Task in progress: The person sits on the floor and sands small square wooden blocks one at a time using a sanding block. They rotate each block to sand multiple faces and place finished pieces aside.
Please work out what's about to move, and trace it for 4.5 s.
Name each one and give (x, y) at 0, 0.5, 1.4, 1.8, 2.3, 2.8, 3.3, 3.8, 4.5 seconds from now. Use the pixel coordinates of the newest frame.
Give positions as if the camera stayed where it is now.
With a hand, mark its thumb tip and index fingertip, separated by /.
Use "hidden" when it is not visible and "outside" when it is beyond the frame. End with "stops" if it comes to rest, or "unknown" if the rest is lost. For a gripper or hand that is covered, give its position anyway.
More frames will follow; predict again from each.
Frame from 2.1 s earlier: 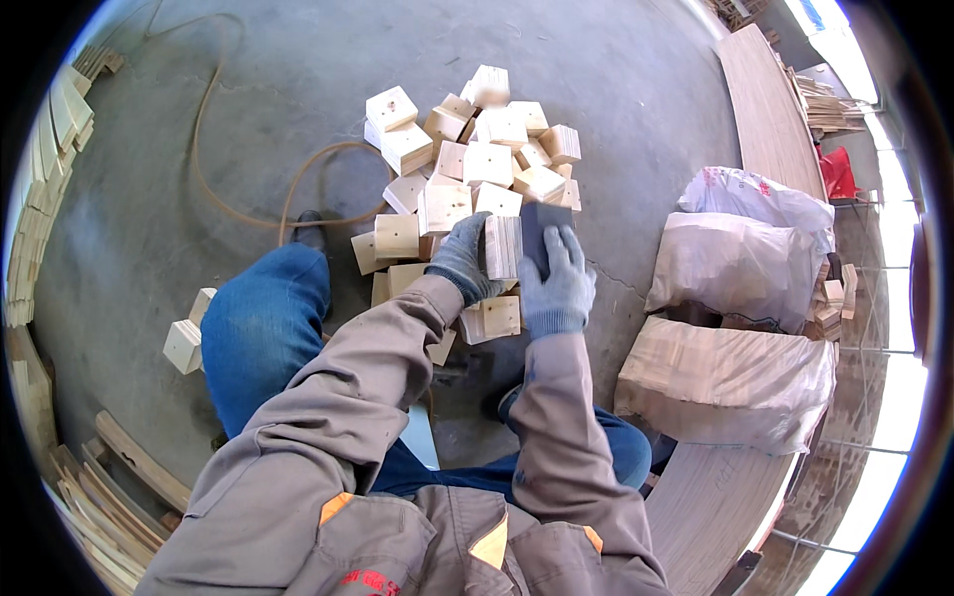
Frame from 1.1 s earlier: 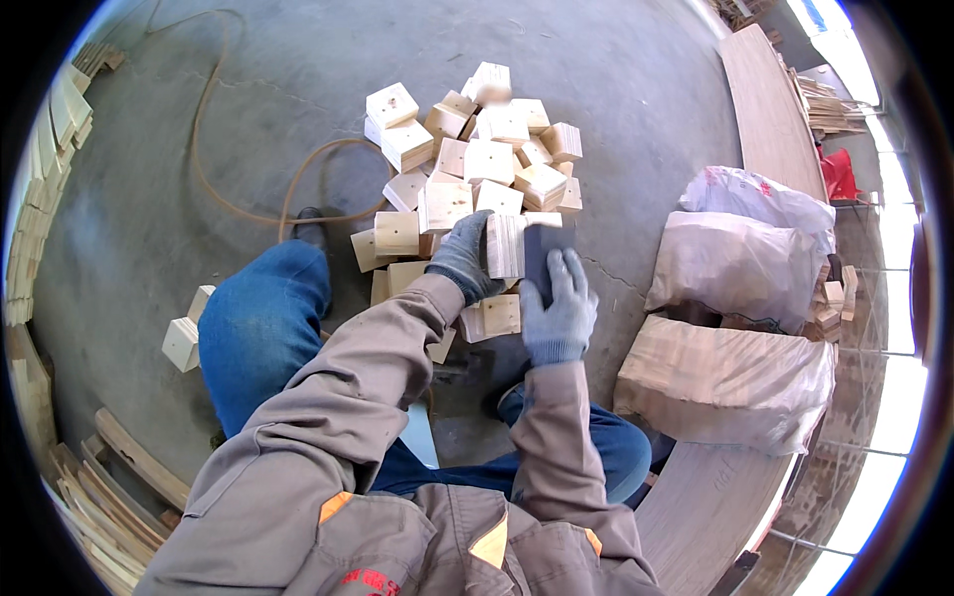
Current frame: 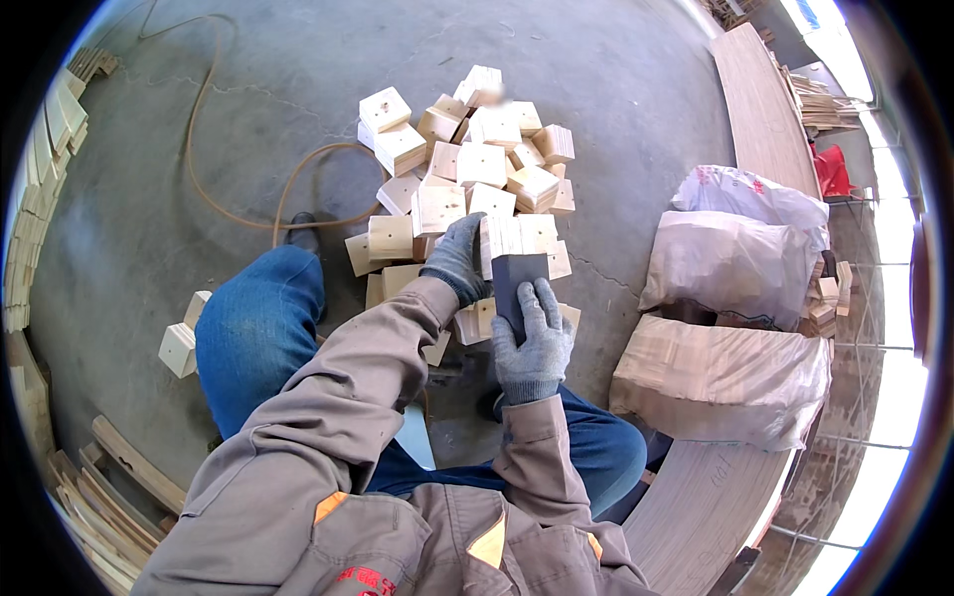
square layered wooden block: (501, 243) (486, 249) (501, 248) (503, 245) (507, 245) (514, 246) (484, 233) (535, 301) (526, 300)
dark gray sanding block: (522, 291) (514, 210) (535, 204) (530, 296) (541, 195) (600, 290) (636, 329) (568, 300) (564, 302)
left hand: (510, 269)/(498, 223) (477, 223)/(495, 217) (510, 273)/(496, 224) (510, 274)/(496, 222) (505, 236)/(505, 219) (521, 272)/(509, 225) (472, 215)/(477, 202) (566, 320)/(557, 286) (516, 291)/(508, 263)
right hand: (501, 324)/(526, 288) (496, 237)/(521, 207) (523, 229)/(543, 203) (512, 325)/(534, 294) (533, 218)/(554, 193) (591, 307)/(614, 286) (629, 337)/(648, 320) (573, 310)/(572, 295) (573, 315)/(572, 291)

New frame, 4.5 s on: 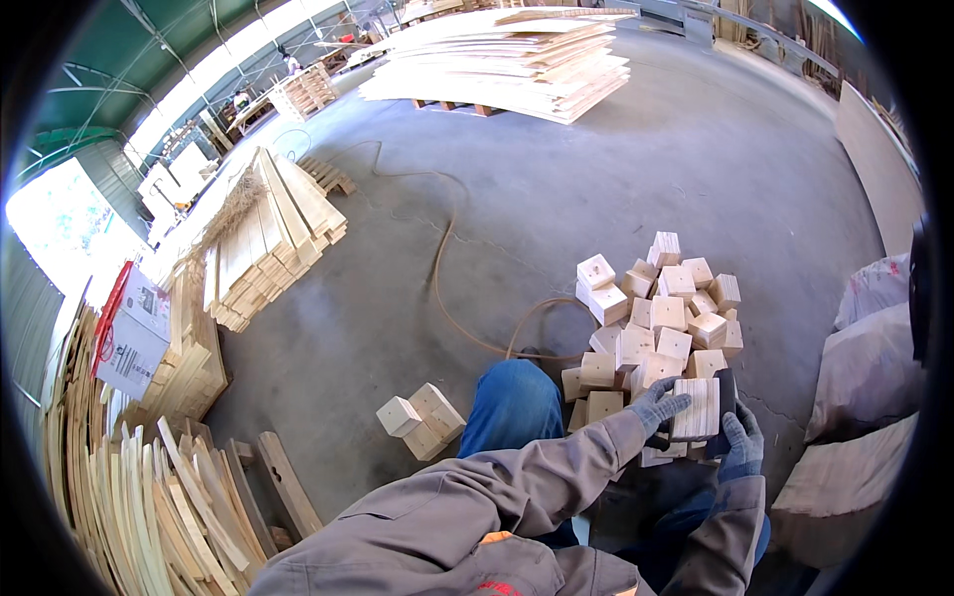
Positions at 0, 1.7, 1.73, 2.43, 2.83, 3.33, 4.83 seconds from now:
square layered wooden block: (695, 408) (670, 361) (671, 362) (677, 364) (679, 371) stops
dark gray sanding block: (723, 408) (725, 411) (724, 411) (715, 402) (696, 383) (700, 363) (679, 408)
left hand: (687, 398)/(685, 381) (660, 347)/(673, 344) (661, 346)/(673, 345) (676, 359)/(681, 350) (678, 395)/(665, 345) (680, 384)/(684, 377) (678, 392)/(669, 351)
right hand: (728, 416)/(730, 400) (726, 428)/(734, 408) (728, 429)/(736, 409) (712, 424)/(727, 400) (691, 411)/(705, 381) (692, 385)/(703, 360) (661, 431)/(682, 401)

